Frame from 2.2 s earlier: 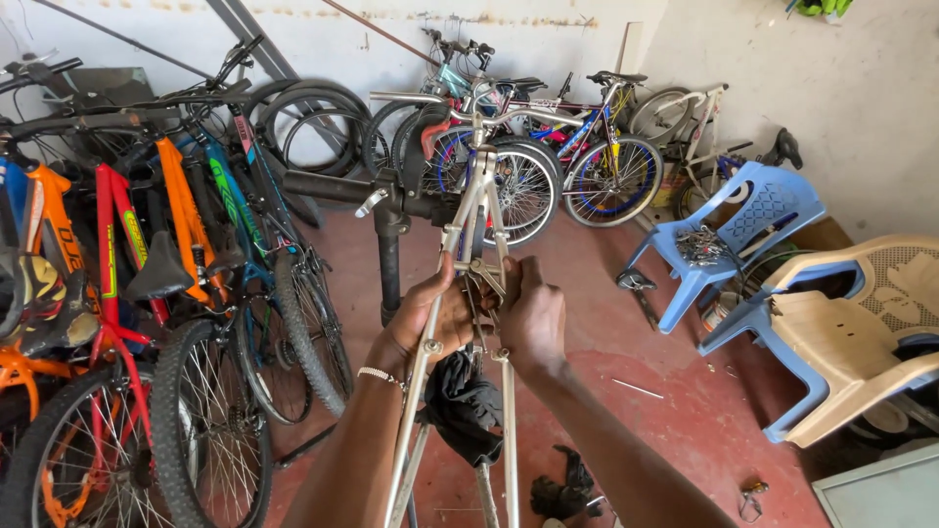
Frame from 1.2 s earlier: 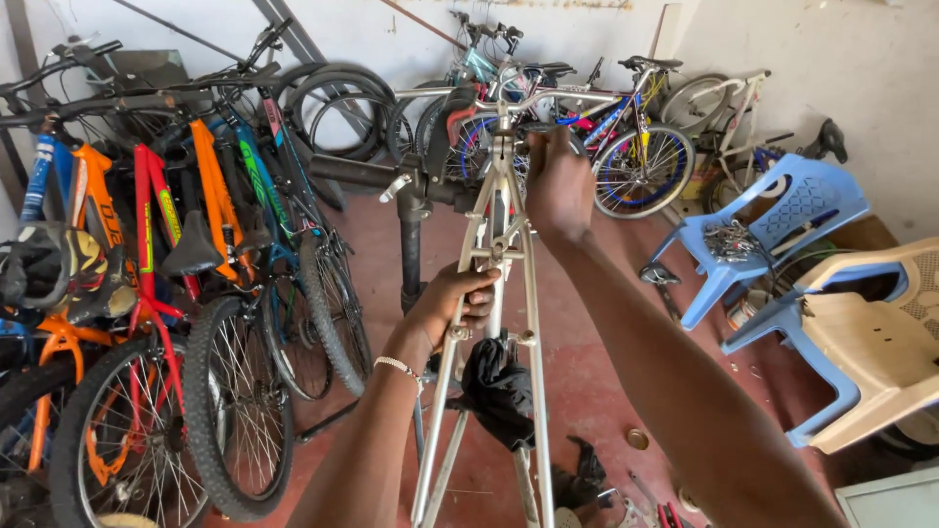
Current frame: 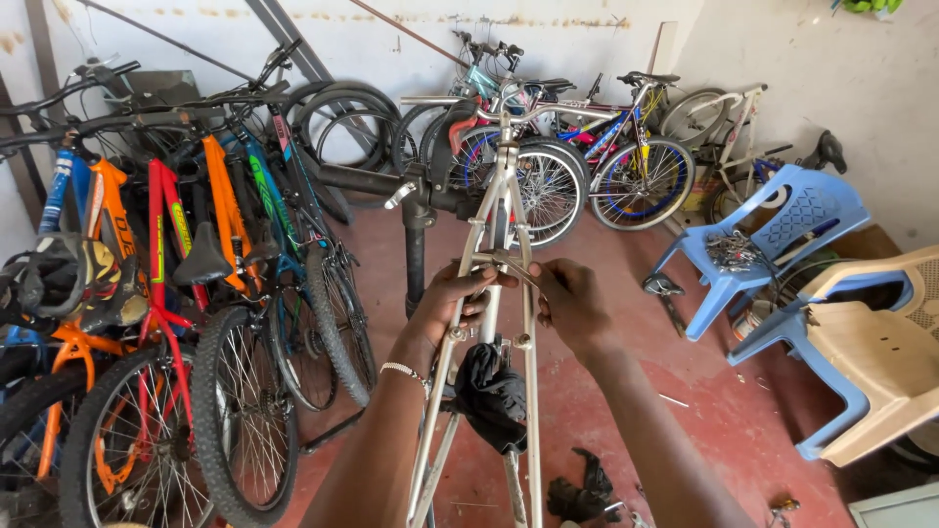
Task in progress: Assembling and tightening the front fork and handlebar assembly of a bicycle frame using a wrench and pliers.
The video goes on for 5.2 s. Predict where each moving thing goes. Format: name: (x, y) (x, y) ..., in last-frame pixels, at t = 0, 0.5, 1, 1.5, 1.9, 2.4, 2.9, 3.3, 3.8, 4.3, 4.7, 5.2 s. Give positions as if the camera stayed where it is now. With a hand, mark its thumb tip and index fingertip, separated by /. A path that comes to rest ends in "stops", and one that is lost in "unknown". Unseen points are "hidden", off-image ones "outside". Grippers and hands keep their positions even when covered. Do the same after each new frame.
small metal wrench: (516, 271) (512, 273) (510, 270) (518, 264) (529, 258) (505, 229) (517, 276) (509, 285) (507, 246) (505, 245) (518, 274) (515, 279)
left hand: (489, 273)/(493, 270) (487, 269)/(486, 270) (487, 275)/(477, 275) (494, 290)/(488, 280) (495, 293)/(495, 279) (490, 295)/(488, 280) (488, 293)/(469, 287) (486, 295)/(475, 286) (497, 298)/(477, 288) (487, 292)/(469, 283) (488, 288)/(465, 288) (491, 283)/(466, 293)
right hand: (532, 266)/(532, 288) (519, 275)/(524, 304) (512, 277)/(519, 314) (521, 259)/(542, 296) (548, 251)/(557, 265) (507, 194)/(522, 211) (532, 281)/(526, 307) (519, 297)/(513, 327) (506, 213)/(521, 229) (531, 197)/(525, 221) (539, 272)/(543, 293) (529, 284)/(544, 318)

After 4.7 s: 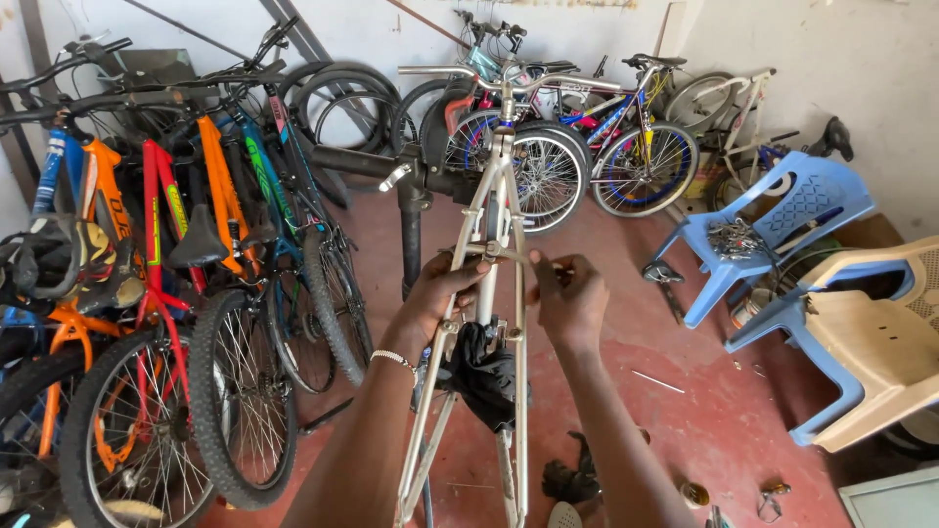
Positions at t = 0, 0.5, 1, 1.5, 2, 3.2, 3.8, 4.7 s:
small metal wrench: (518, 257) (515, 261) (516, 253) hidden hidden (511, 274) (511, 267) (485, 214)
left hand: (488, 270)/(465, 270) (490, 265)/(465, 275) (485, 263)/(467, 271) (475, 273)/(442, 275) (458, 274)/(465, 277) (488, 278)/(476, 273) (491, 275)/(471, 271) (485, 276)/(461, 276)
right hand: (540, 255)/(544, 276) (530, 266)/(544, 301) (534, 245)/(542, 268) (482, 187)/(496, 186) (488, 250)/(486, 243) (526, 281)/(512, 308) (524, 273)/(518, 305) (482, 229)/(489, 240)

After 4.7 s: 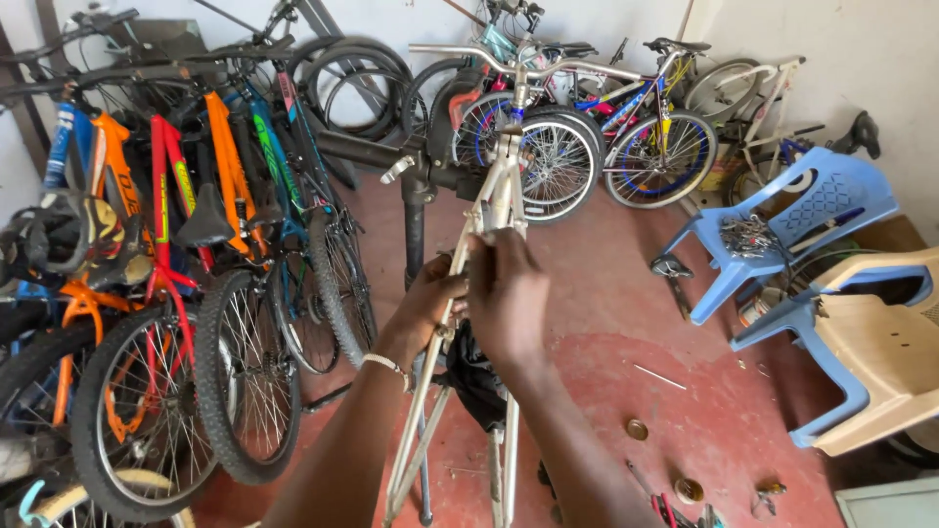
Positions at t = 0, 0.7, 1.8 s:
small metal wrench: (480, 223) (519, 273) (510, 274)
left hand: (480, 282)/(456, 281) (492, 281)/(478, 281) (488, 288)/(489, 271)
right hand: (476, 238)/(483, 249) (544, 280)/(535, 284) (526, 286)/(519, 315)

